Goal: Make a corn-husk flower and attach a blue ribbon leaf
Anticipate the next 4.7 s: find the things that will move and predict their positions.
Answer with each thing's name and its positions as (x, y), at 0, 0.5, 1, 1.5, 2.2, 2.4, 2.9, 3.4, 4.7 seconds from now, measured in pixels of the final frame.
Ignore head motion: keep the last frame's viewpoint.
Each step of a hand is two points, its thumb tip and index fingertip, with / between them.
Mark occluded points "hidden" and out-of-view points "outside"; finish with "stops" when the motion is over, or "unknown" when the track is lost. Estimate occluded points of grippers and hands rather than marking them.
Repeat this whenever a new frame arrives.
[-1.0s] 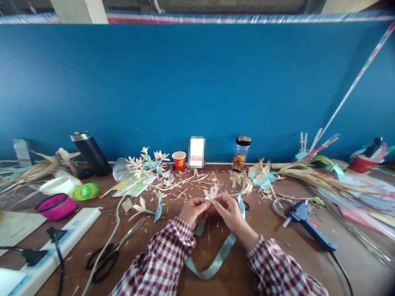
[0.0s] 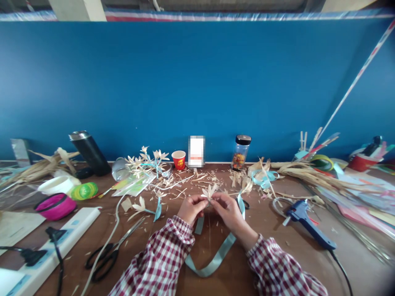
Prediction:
corn-husk flower on thin stem: (210, 193) (207, 194) (212, 192) (210, 193) (214, 188) (214, 190) (207, 190) (201, 188) (205, 189)
left hand: (210, 201)/(209, 200) (210, 198)/(209, 204) (210, 198)/(209, 201) (213, 201)/(210, 204) (207, 197)/(207, 200) (211, 199)/(211, 199) (208, 199)/(207, 196) (202, 196)/(202, 195) (207, 199)/(204, 198)
right hand: (211, 200)/(210, 198) (210, 202)/(210, 200) (219, 195)/(217, 198) (217, 196)/(216, 198) (225, 190)/(223, 194) (223, 192)/(223, 194) (222, 192)/(221, 190) (226, 194)/(223, 191) (216, 197)/(215, 200)

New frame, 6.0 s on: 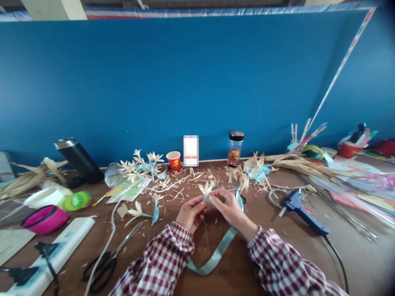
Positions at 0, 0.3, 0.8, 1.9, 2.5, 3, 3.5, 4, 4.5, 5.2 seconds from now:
corn-husk flower on thin stem: (206, 191) (206, 191) (207, 191) (205, 194) (206, 194) (205, 194) (207, 194) (206, 194) (200, 192) (197, 192)
left hand: (207, 203)/(205, 197) (207, 202)/(205, 197) (208, 201)/(205, 197) (207, 201)/(205, 201) (207, 201)/(205, 202) (207, 201)/(205, 200) (208, 202)/(207, 201) (207, 200)/(206, 203) (203, 197)/(200, 201) (199, 198)/(197, 200)
right hand: (211, 197)/(209, 198) (210, 198)/(208, 198) (210, 198)/(208, 199) (209, 201)/(208, 203) (210, 200)/(208, 202) (210, 199)/(208, 202) (209, 199)/(209, 203) (210, 199)/(209, 202) (219, 194)/(216, 196) (216, 210)/(213, 208)

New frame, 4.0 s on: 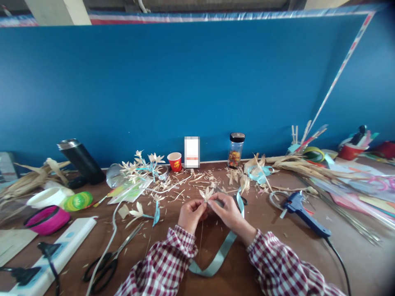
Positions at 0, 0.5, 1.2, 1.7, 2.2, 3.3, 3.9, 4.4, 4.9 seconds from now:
corn-husk flower on thin stem: (207, 195) (201, 193) (198, 193) (200, 195) (197, 200) (198, 202) (193, 212) (186, 206) (185, 205)
long light blue ribbon: (222, 253) (226, 248) (226, 250) (227, 245) (229, 247) (227, 250) (223, 248) (215, 248) (215, 248)
blue hot glue gun: (298, 208) (298, 208) (298, 208) (298, 208) (299, 206) (322, 186) (275, 210) (237, 213) (220, 209)
left hand: (208, 201)/(206, 204) (204, 198)/(201, 202) (200, 199)/(198, 201) (202, 201)/(199, 202) (200, 207)/(197, 210) (200, 209)/(197, 211) (202, 216)/(197, 209) (187, 213)/(188, 211) (189, 218)/(191, 215)
right hand: (211, 200)/(209, 203) (220, 195)/(217, 197) (217, 212)/(213, 209) (298, 217)/(296, 209) (312, 219)/(308, 211) (338, 196)/(332, 190) (281, 226)/(279, 230) (242, 227)/(242, 235) (226, 214)/(228, 230)

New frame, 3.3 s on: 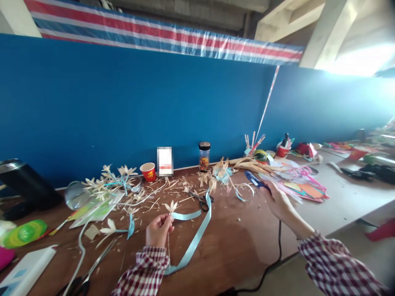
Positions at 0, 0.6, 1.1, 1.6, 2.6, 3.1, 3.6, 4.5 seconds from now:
corn-husk flower on thin stem: (171, 208) (167, 219) (161, 214) stops
long light blue ribbon: (195, 243) (192, 242) (186, 244) stops
blue hot glue gun: (256, 182) (226, 204) (201, 211) (190, 211) (182, 211) (182, 211) (181, 211) (184, 209)
left hand: (173, 215)/(171, 216) (175, 220)/(170, 215) (161, 220)/(162, 218) (163, 224)/(166, 222) (167, 231)/(171, 222) stops
right hand: (262, 187)/(261, 183) (228, 215)/(229, 218) (203, 221)/(204, 228) (193, 214)/(196, 226) (184, 216)/(190, 225) (184, 215)/(190, 224) (183, 216)/(188, 223) (186, 213)/(192, 221)

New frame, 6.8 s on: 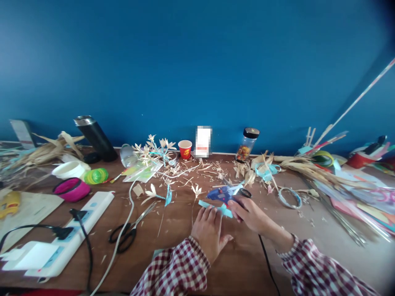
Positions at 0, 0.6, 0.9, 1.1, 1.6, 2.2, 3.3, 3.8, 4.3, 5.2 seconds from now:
blue hot glue gun: (222, 195) (219, 198) (217, 197) (217, 195) (224, 187) (219, 197) (261, 151) (219, 199) stops
right hand: (229, 201)/(234, 213) (226, 203)/(231, 214) (222, 203)/(226, 211) (223, 202)/(228, 211) (231, 193)/(234, 203) (226, 203)/(230, 213) (267, 160)/(265, 173) (226, 205)/(231, 215) (225, 203)/(228, 211) (225, 204)/(229, 212)

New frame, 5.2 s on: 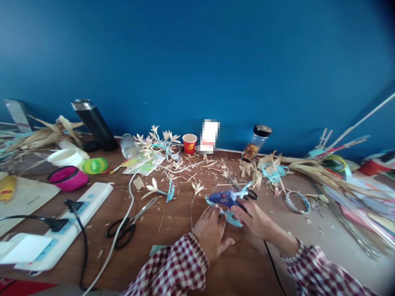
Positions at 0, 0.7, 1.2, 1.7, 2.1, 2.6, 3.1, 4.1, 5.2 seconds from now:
long light blue ribbon: (229, 216) (229, 216) (229, 216) (229, 216) (229, 216) (229, 215) (230, 214) (231, 211) (211, 232)
blue hot glue gun: (224, 199) (224, 199) (223, 200) (224, 199) (224, 200) (226, 196) (228, 195) (306, 198) (314, 206)
right hand: (233, 206)/(236, 214) (233, 205)/(235, 213) (232, 206)/(235, 215) (233, 206)/(236, 215) (233, 206)/(236, 214) (234, 203)/(237, 212) (237, 203)/(240, 212) (311, 208)/(314, 203) (220, 203)/(220, 205)

